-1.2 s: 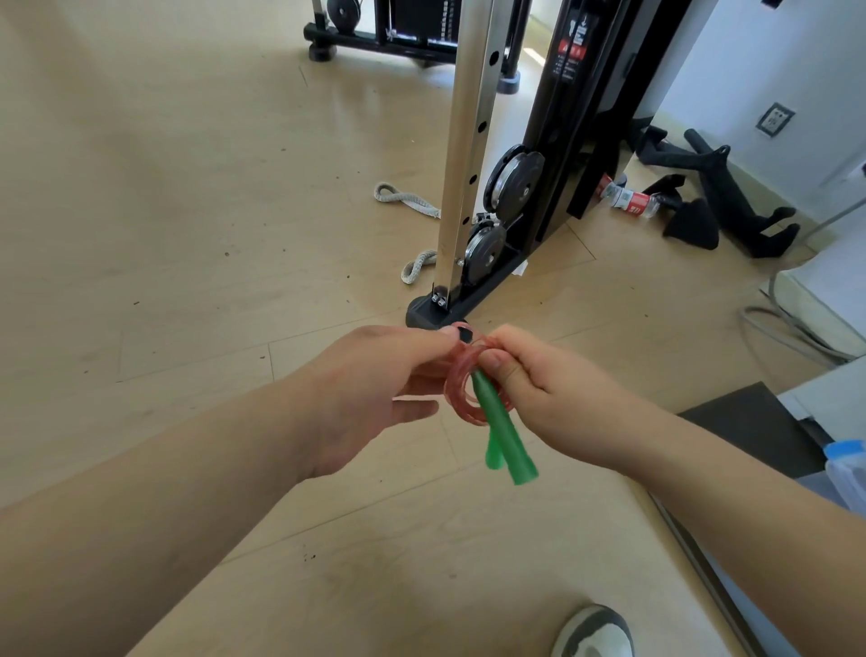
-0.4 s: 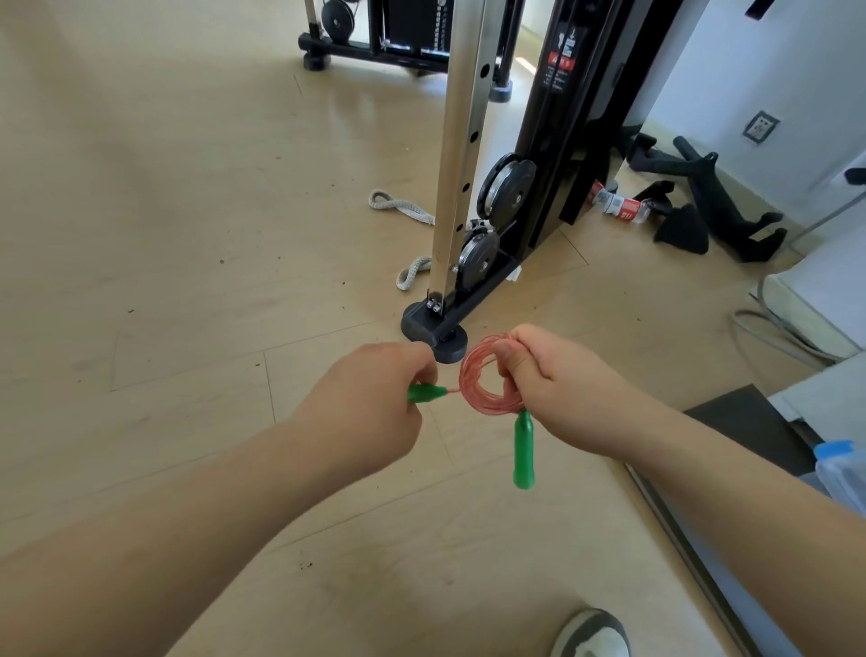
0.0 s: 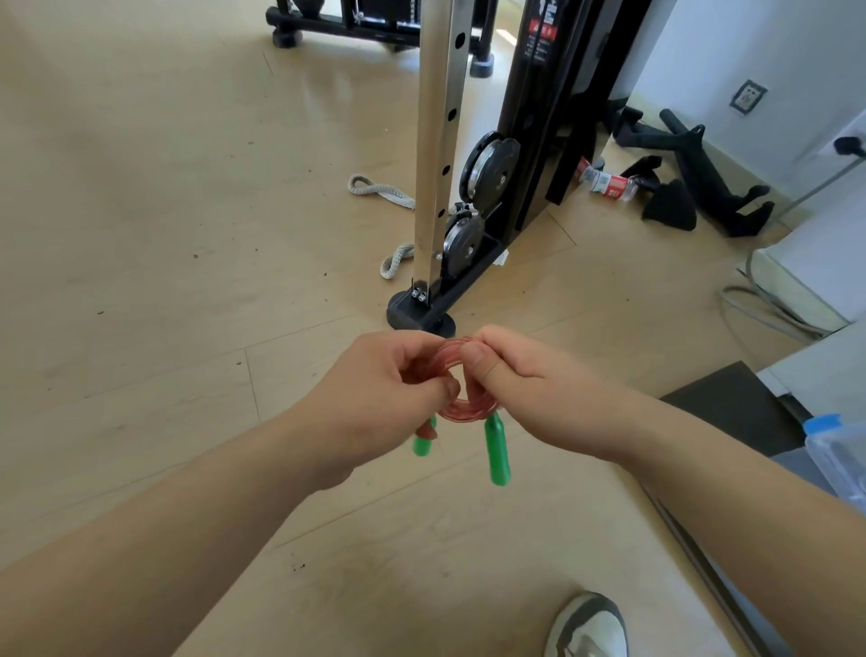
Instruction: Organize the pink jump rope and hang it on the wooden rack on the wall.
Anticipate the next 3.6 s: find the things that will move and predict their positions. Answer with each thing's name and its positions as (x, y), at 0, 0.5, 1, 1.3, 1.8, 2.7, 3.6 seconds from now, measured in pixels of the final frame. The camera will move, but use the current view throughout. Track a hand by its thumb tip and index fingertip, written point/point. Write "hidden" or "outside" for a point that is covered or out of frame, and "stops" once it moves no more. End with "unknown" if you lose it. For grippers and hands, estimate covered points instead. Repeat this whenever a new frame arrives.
pink jump rope with green handles: (464, 386) (544, 283) hidden hidden hidden hidden outside
left hand: (446, 387)/(471, 365) (537, 258)/(555, 254) unknown
right hand: (461, 344)/(469, 381) (554, 256)/(541, 288) unknown

